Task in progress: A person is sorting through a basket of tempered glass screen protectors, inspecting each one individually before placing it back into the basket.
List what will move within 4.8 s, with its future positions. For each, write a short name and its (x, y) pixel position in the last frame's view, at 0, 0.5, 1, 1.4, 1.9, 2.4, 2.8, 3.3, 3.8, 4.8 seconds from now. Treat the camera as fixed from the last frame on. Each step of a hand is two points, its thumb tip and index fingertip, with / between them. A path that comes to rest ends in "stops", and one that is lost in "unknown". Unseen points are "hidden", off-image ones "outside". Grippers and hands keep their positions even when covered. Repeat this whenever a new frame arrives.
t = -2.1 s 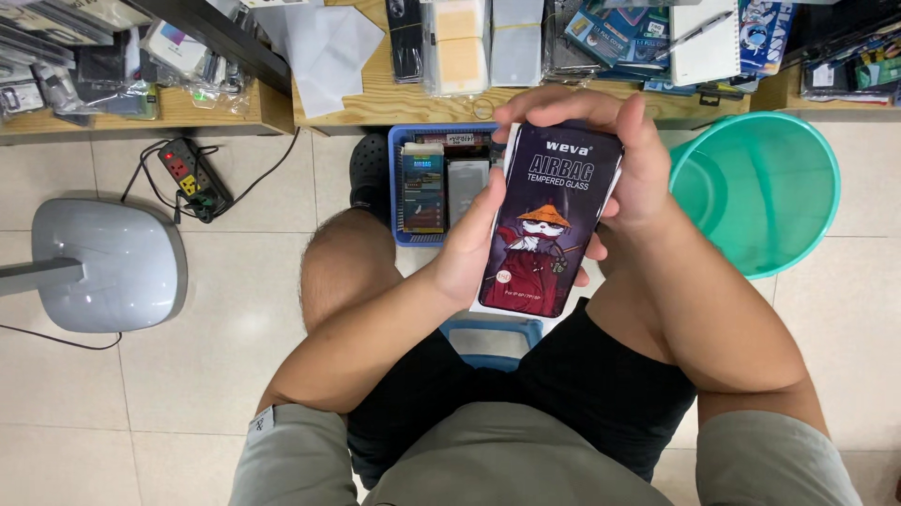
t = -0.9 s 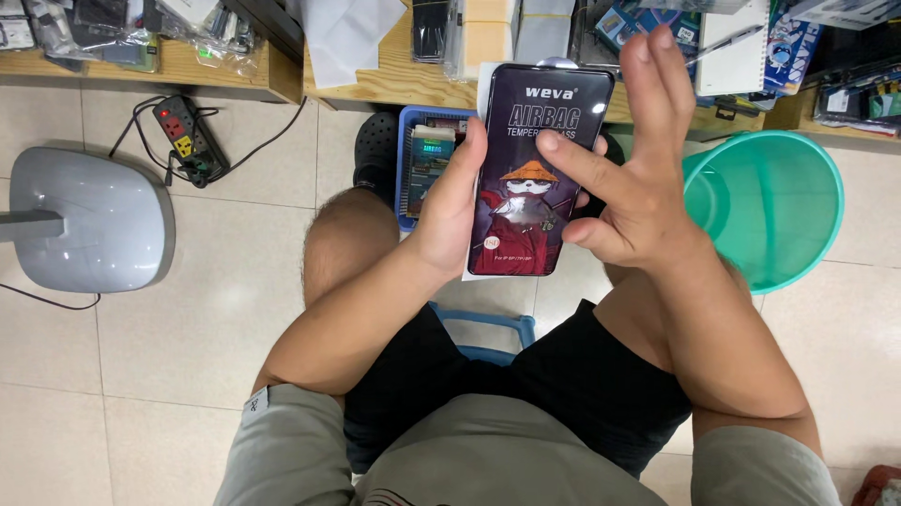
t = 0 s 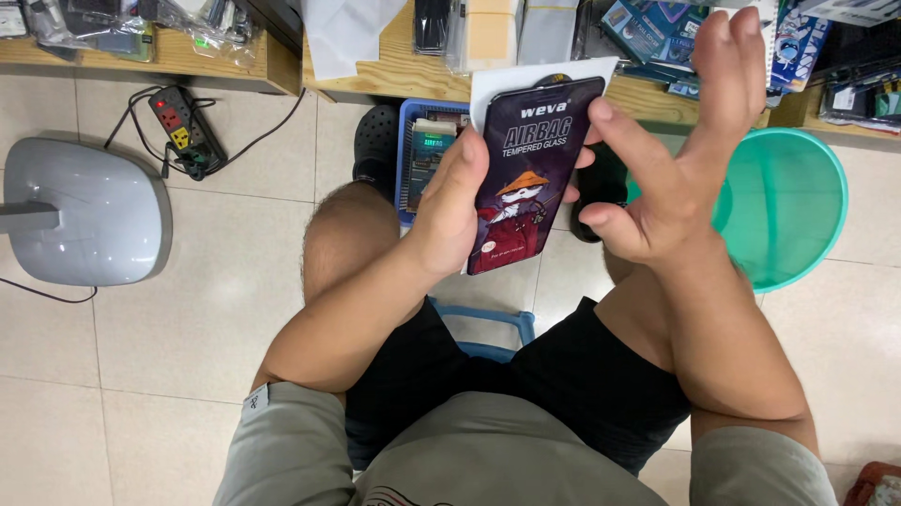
Weva tempered glass screen protector: (532, 176) (530, 176) (482, 134) (464, 115) (535, 174) (512, 153) (474, 127) (458, 125) (456, 128) (549, 196)
white translucent paper sleeve: (528, 77) (532, 75) (479, 12) (388, 27) (525, 72) (504, 40) (400, 39) (424, 229) (420, 228) (529, 109)
left hand: (474, 138)/(565, 133) (475, 133)/(533, 118) (407, 66)/(539, 67) (382, 50)/(502, 36) (493, 123)/(571, 126) (453, 93)/(545, 92) (394, 66)/(525, 57) (373, 59)/(505, 44) (366, 61)/(501, 43) (498, 152)/(579, 149)
right hand: (600, 228)/(591, 104) (596, 226)/(590, 104) (539, 276)/(521, 189) (550, 217)/(556, 206) (575, 199)/(601, 72) (493, 294)/(470, 197) (480, 325)/(439, 248) (506, 310)/(465, 232) (525, 299)/(493, 216) (543, 301)/(513, 194)

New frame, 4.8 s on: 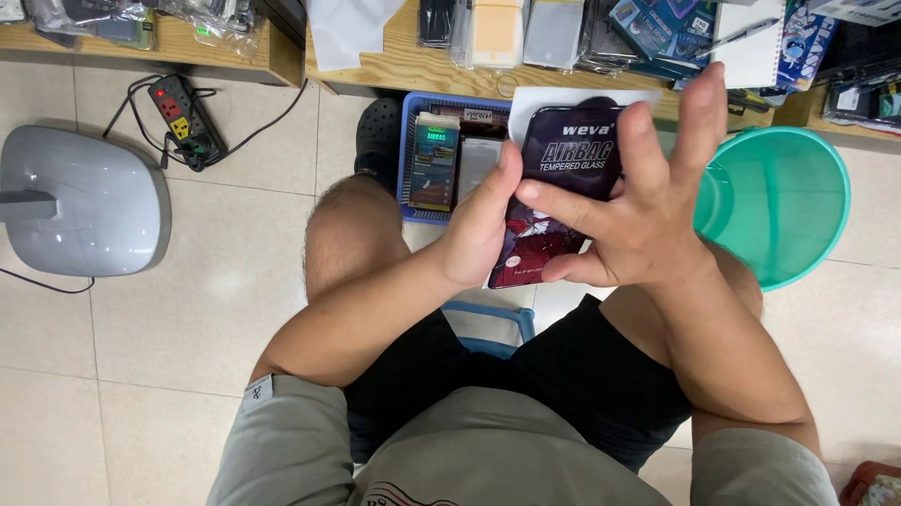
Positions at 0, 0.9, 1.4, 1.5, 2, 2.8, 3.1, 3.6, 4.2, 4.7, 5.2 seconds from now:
Weva tempered glass screen protector: (560, 190) (562, 198) (571, 198) (564, 197) (553, 185) (520, 144) (496, 127) (514, 142) (550, 172) (541, 172) (489, 134)
white translucent paper sleeve: (542, 101) (551, 105) (578, 115) (541, 125) (529, 84) (504, 23) (445, 12) (494, 65) (513, 145) (513, 145) (474, 144)
left hand: (510, 144)/(591, 143) (507, 151)/(576, 136) (547, 162)/(597, 132) (530, 159)/(570, 120) (494, 138)/(602, 137) (452, 79)/(560, 90) (426, 59)/(543, 52) (501, 95)/(540, 57) (528, 114)/(548, 83) (536, 122)/(544, 82) (507, 100)/(476, 37)
right hand: (552, 296)/(525, 188) (582, 252)/(595, 119) (552, 258)/(547, 136) (565, 245)/(563, 121) (610, 221)/(640, 81) (584, 222)/(576, 92) (560, 249)/(547, 137) (565, 257)/(562, 143) (556, 235)/(541, 117) (551, 239)/(567, 105) (515, 301)/(477, 211)

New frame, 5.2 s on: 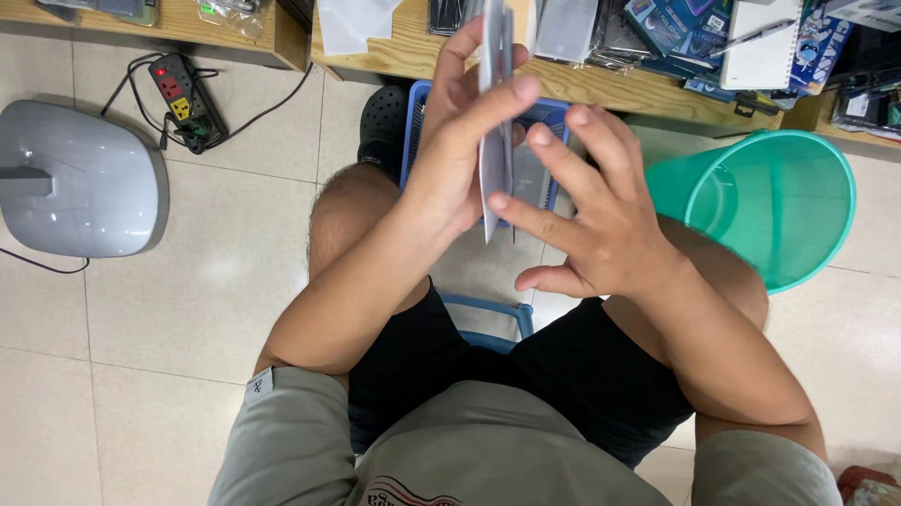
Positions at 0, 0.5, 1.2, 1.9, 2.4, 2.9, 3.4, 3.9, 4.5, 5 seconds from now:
Weva tempered glass screen protector: (507, 124) (483, 102) (590, 142) (625, 185) (628, 171) (731, 146) (732, 165) (731, 156) (826, 76) (838, 70)
white translucent paper sleeve: (491, 134) (442, 155) (559, 130) (631, 155) (622, 136) (525, 116) (563, 137) (562, 142) (593, 122) (595, 128)
left hand: (530, 88)/(497, 22) (416, 32)/(535, 38) (563, 167)/(618, 89) (600, 217)/(647, 125) (611, 172)/(641, 101) (514, 82)/(533, 59) (566, 113)/(549, 101) (570, 124)/(547, 119) (546, 130)/(581, 124) (543, 138)/(585, 135)
right hand: (527, 295)/(492, 203) (531, 294)/(491, 217) (612, 253)/(653, 140) (676, 216)/(694, 94) (688, 153)/(645, 74) (891, 83)/(745, 8) (880, 97)/(770, 44) (879, 94)/(766, 30) outside outside

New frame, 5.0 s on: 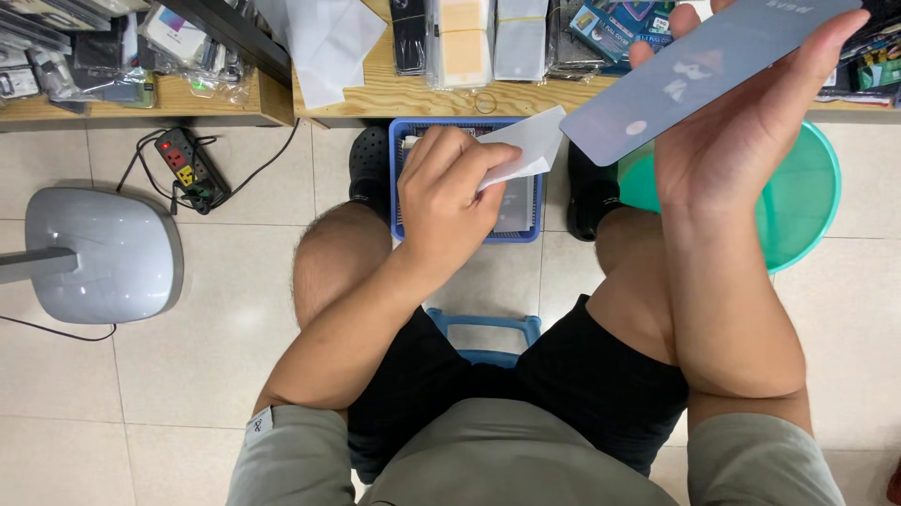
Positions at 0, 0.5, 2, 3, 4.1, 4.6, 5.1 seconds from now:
Weva tempered glass screen protector: (707, 67) (704, 68) (524, 184) (540, 140) hidden hidden hidden
white translucent paper sleeve: hidden hidden hidden (521, 151) (497, 199) stops
Weva tempered glass screen protector: hidden hidden hidden hidden hidden (482, 191) (483, 61)
white translucent paper sleeve: hidden hidden hidden (468, 192) (468, 192) (477, 191) (469, 73)
left hand: (479, 161)/(511, 155) (482, 164)/(507, 152) (523, 160)/(521, 153) (426, 77)/(416, 72) (402, 78)/(408, 70) (410, 74)/(416, 69) (411, 33)/(449, 10)
right hand: (856, 35)/outside (844, 35)/(741, 1) (588, 107)/(555, 109) (562, 129)/(558, 131) (461, 207)/(492, 191) (508, 190)/(509, 190) (526, 65)/(527, 73)

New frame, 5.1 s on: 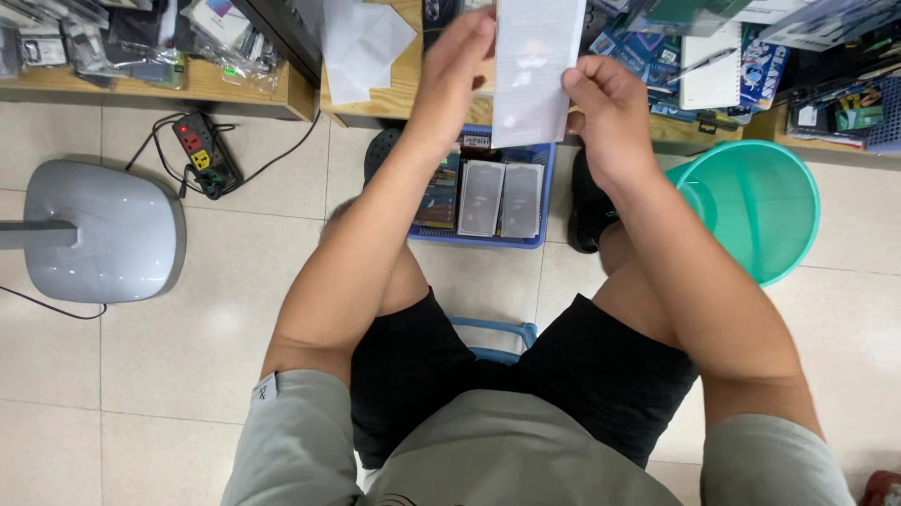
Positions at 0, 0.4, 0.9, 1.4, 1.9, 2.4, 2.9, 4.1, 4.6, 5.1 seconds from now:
Weva tempered glass screen protector: (535, 63) (555, 57) (555, 91) (544, 74) (610, 158) (755, 95) (634, 143) (570, 174) (564, 169) (558, 166)
white translucent paper sleeve: (535, 66) (575, 50) (575, 82) (554, 105) (616, 178) (640, 225) (595, 231) (563, 91) (548, 93) (531, 92)
left hand: (487, 28)/(511, 17) (525, 31)/(538, 54) (496, 61)/(600, 81) (492, 89)/(572, 98) (549, 137)/(633, 192) (590, 186)/(659, 239) (557, 139)/(651, 180) (542, 133)/(600, 140) (528, 132)/(585, 134) (514, 131)/(578, 134)
right hand: (568, 72)/(567, 80) (556, 133)/(543, 122) (547, 165)/(541, 149) (539, 184)/(540, 178) (735, 136)/(646, 50) outside (747, 74)/(665, 30) (588, 195)/(588, 88) (587, 189)/(596, 81) (595, 174)/(631, 60)

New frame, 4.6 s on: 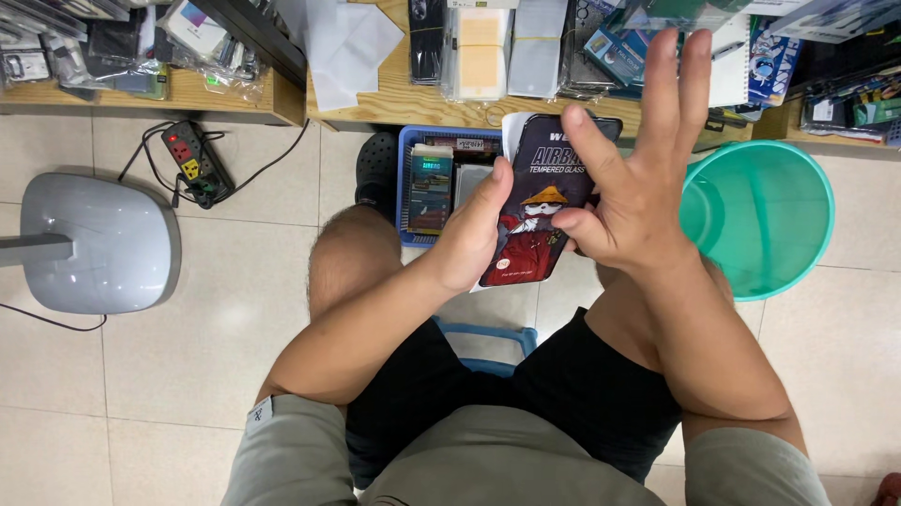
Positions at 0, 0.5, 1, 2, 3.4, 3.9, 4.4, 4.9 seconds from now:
Weva tempered glass screen protector: (543, 200) (537, 196) (539, 196) (506, 173) (524, 183) (480, 153) (454, 142) (464, 143)
white translucent paper sleeve: (511, 134) (492, 133) (501, 137) (444, 104) (481, 111) (416, 82) (384, 74) (391, 76)
left hand: (501, 162)/(568, 158) (486, 161)/(560, 158) (495, 165)/(546, 147) (445, 129)/(540, 145) (478, 139)/(557, 132) (414, 107)/(520, 111) (381, 97)/(503, 99) (393, 104)/(507, 100)
right hand: (564, 231)/(570, 114) (570, 215)/(606, 92) (533, 242)/(540, 133) (532, 265)/(511, 165) (501, 288)/(486, 190) (489, 329)/(449, 250) (515, 313)/(474, 235) (493, 330)/(457, 262)

